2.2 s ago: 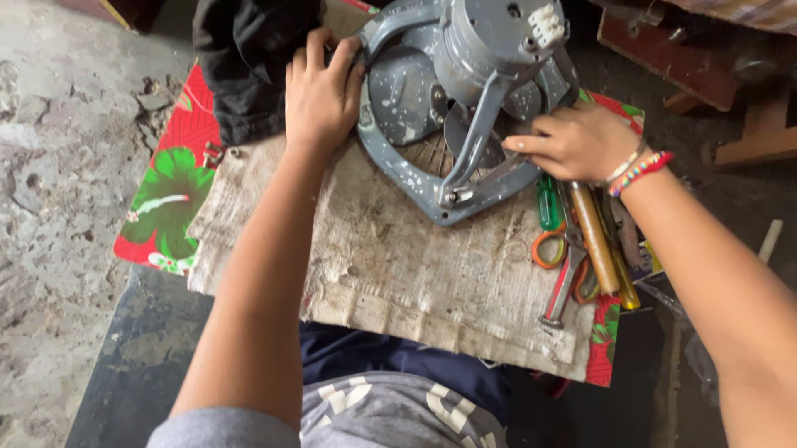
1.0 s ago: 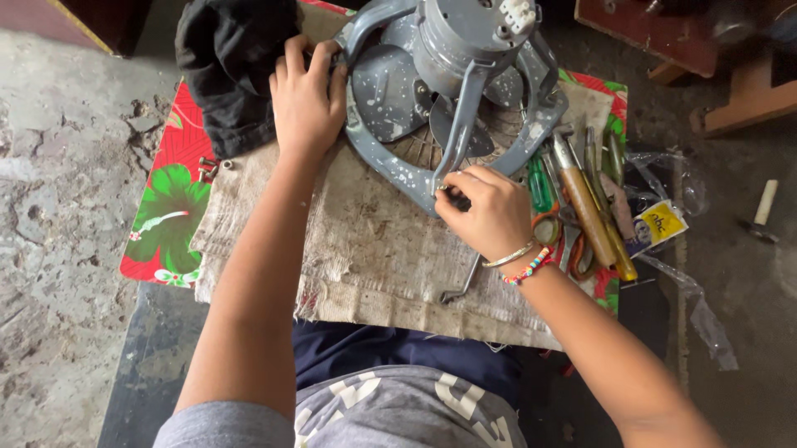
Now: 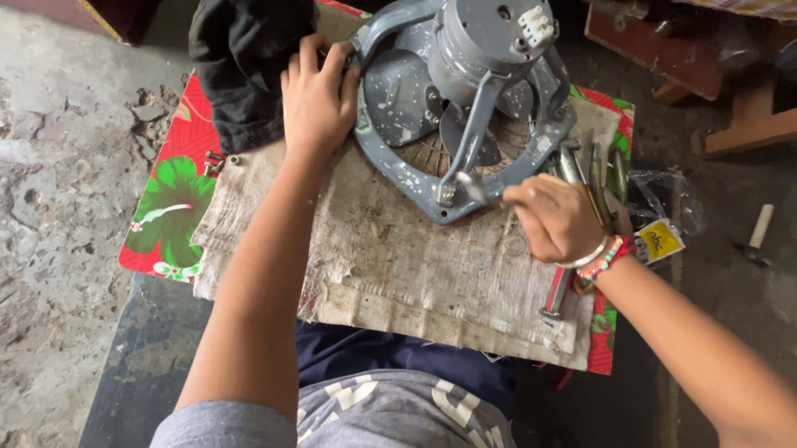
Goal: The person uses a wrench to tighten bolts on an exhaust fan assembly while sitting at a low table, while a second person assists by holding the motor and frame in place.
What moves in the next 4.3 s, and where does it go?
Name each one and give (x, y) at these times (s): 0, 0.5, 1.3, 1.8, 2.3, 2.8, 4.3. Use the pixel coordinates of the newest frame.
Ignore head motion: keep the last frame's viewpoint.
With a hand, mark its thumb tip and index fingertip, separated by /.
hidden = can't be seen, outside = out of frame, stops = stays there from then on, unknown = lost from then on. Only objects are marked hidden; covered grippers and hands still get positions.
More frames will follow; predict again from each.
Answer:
silver ring wrench: (529, 203) (530, 194) (516, 161) (520, 164) (523, 175) stops
right hand: (524, 209)/(511, 203) (507, 198)/(523, 198) (490, 186)/(507, 168) (493, 181)/(507, 164) (496, 192)/(505, 173) (496, 195)/(510, 176) (500, 202)/(498, 188)

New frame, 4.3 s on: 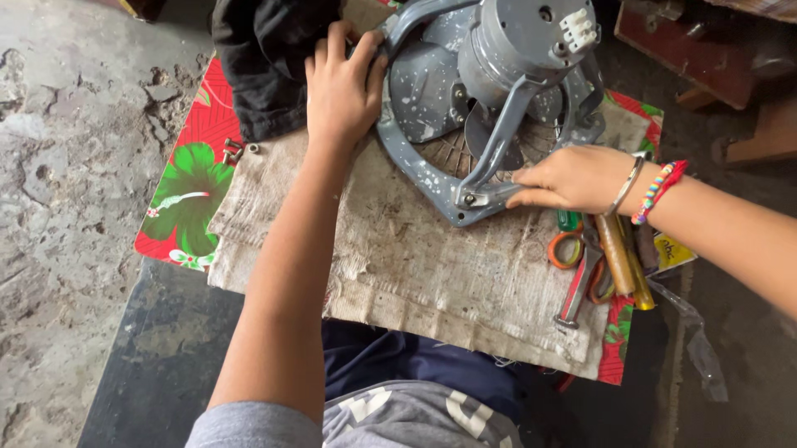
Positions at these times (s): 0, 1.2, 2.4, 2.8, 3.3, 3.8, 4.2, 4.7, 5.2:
silver ring wrench: (543, 182) (542, 182) (546, 162) (564, 142) (547, 250) (511, 278) (483, 281) (469, 285) (474, 278)
right hand: (517, 203)/(515, 188) (521, 202)/(522, 181) (566, 162)/(573, 145) (599, 133)/(624, 104) (569, 290)/(564, 258) (515, 333)/(518, 298) (487, 327)/(492, 301) (464, 324)/(475, 300) (466, 312)/(475, 287)

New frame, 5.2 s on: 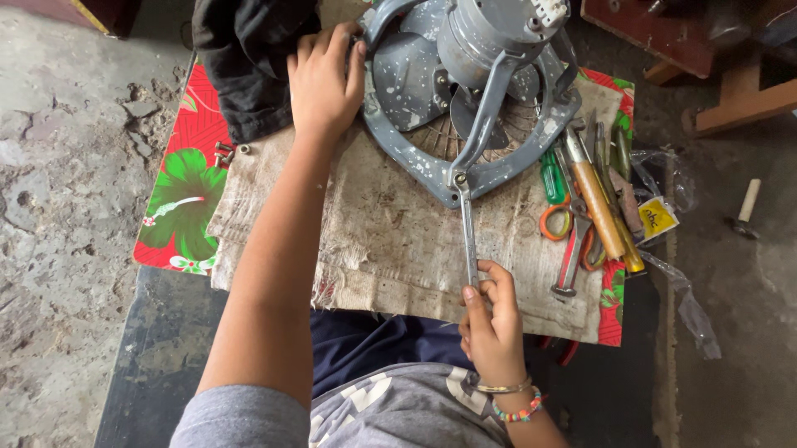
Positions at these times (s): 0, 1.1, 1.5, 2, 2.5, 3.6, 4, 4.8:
silver ring wrench: (471, 259) (522, 125) (558, 177) (531, 210) (513, 229) (515, 226) (534, 188) (518, 128)
left hand: (360, 47)/(352, 28) (370, 59)/(355, 29) stops
right hand: (466, 291)/(472, 268) (549, 112)/(554, 89) (572, 203)/(589, 197) (568, 239)/(543, 208) (548, 271)/(520, 219) (536, 258)/(516, 219) (564, 209)/(525, 193) (540, 109)/(534, 102)

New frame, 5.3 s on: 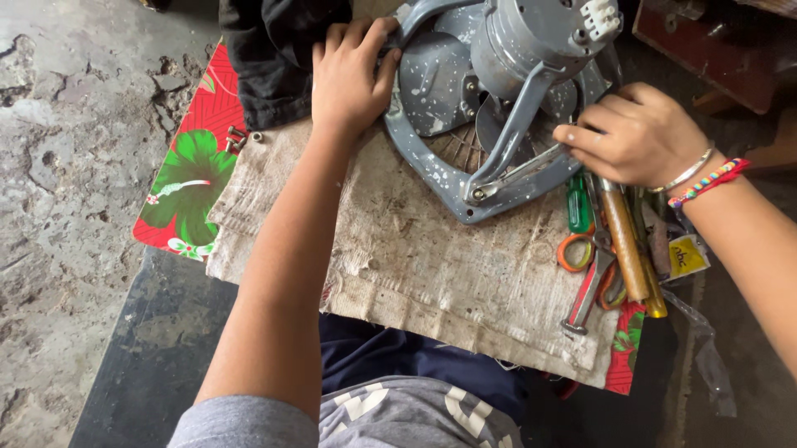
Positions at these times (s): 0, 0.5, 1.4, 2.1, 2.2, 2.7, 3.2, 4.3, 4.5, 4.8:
silver ring wrench: (553, 154) (552, 142) (586, 104) (606, 155) (603, 171) (602, 175) (616, 172) (615, 185) (618, 179) (601, 147)
grey exhaust fan assembly: (498, 88) (499, 88) (507, 58) (516, 60) (510, 74) stops
left hand: (394, 55)/(391, 22) (393, 55)/(375, 11) (401, 80)/(379, 24) (402, 88)/(397, 28) (401, 89)/(397, 29) (402, 91)/(398, 30) (402, 91)/(398, 32) (404, 95)/(401, 36) stops
right hand: (572, 144)/(564, 134) (558, 122)/(575, 115) (589, 80)/(610, 73) (606, 166)/(630, 160) (600, 187)/(617, 189) (598, 188)/(615, 186) (611, 187)/(629, 185) (609, 197)/(642, 204) (629, 187)/(648, 175) (635, 135)/(623, 117)

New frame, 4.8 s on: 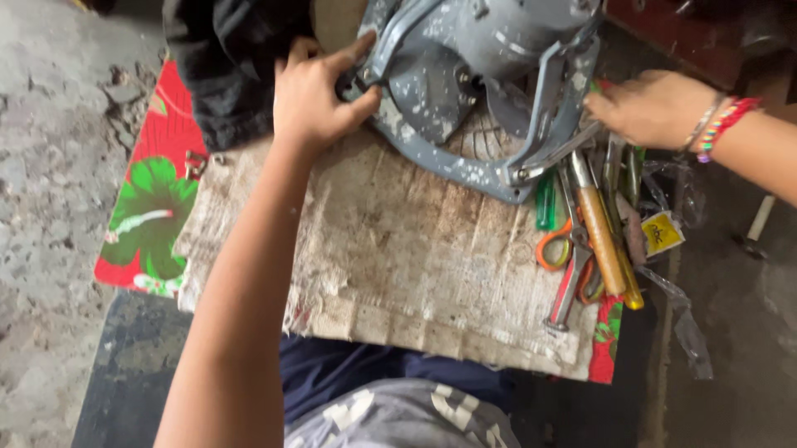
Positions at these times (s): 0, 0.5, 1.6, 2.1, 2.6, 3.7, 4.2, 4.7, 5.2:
silver ring wrench: (583, 134) (564, 117) (498, 219) (498, 219) (498, 219) (498, 219) (500, 217) (599, 193) (621, 200)
left hand: (378, 98)/(372, 34) (378, 99)/(372, 35) (377, 96)/(370, 32) (376, 95)/(369, 32) (379, 91)/(368, 34) (394, 129)/(354, 61) (365, 118)/(342, 70) (371, 134)/(350, 78) (376, 134)/(352, 79)
right hand: (616, 120)/(603, 102) (571, 88)/(566, 78) (517, 176)/(531, 172) (515, 173)/(522, 168) (506, 152)/(529, 164) (527, 119)/(539, 120) (506, 217)/(506, 200) (607, 185)/(607, 192) (598, 186)/(605, 178)

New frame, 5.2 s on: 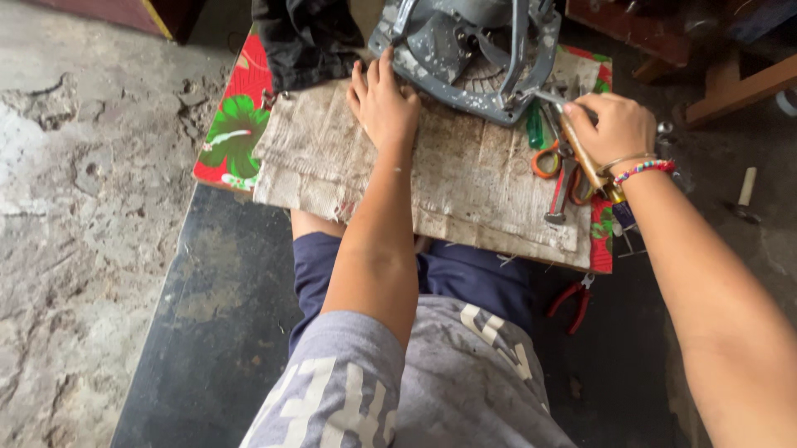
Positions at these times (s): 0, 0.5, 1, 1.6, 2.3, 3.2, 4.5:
silver ring wrench: (585, 111) (580, 116) (570, 121) (563, 62) (578, 45) (557, 139) (552, 115)
left hand: (402, 92)/(386, 49) (404, 90)/(389, 47) (409, 90)/(395, 48) (414, 90)/(398, 50) (379, 61)/(372, 25) (372, 54)/(366, 36) (378, 59)/(382, 16)
right hand: (567, 106)/(574, 107) (567, 112)/(571, 105) (558, 121)/(559, 112) (560, 73)/(554, 63) (548, 79)/(541, 70) (542, 94)/(533, 114) (520, 108)/(519, 115)

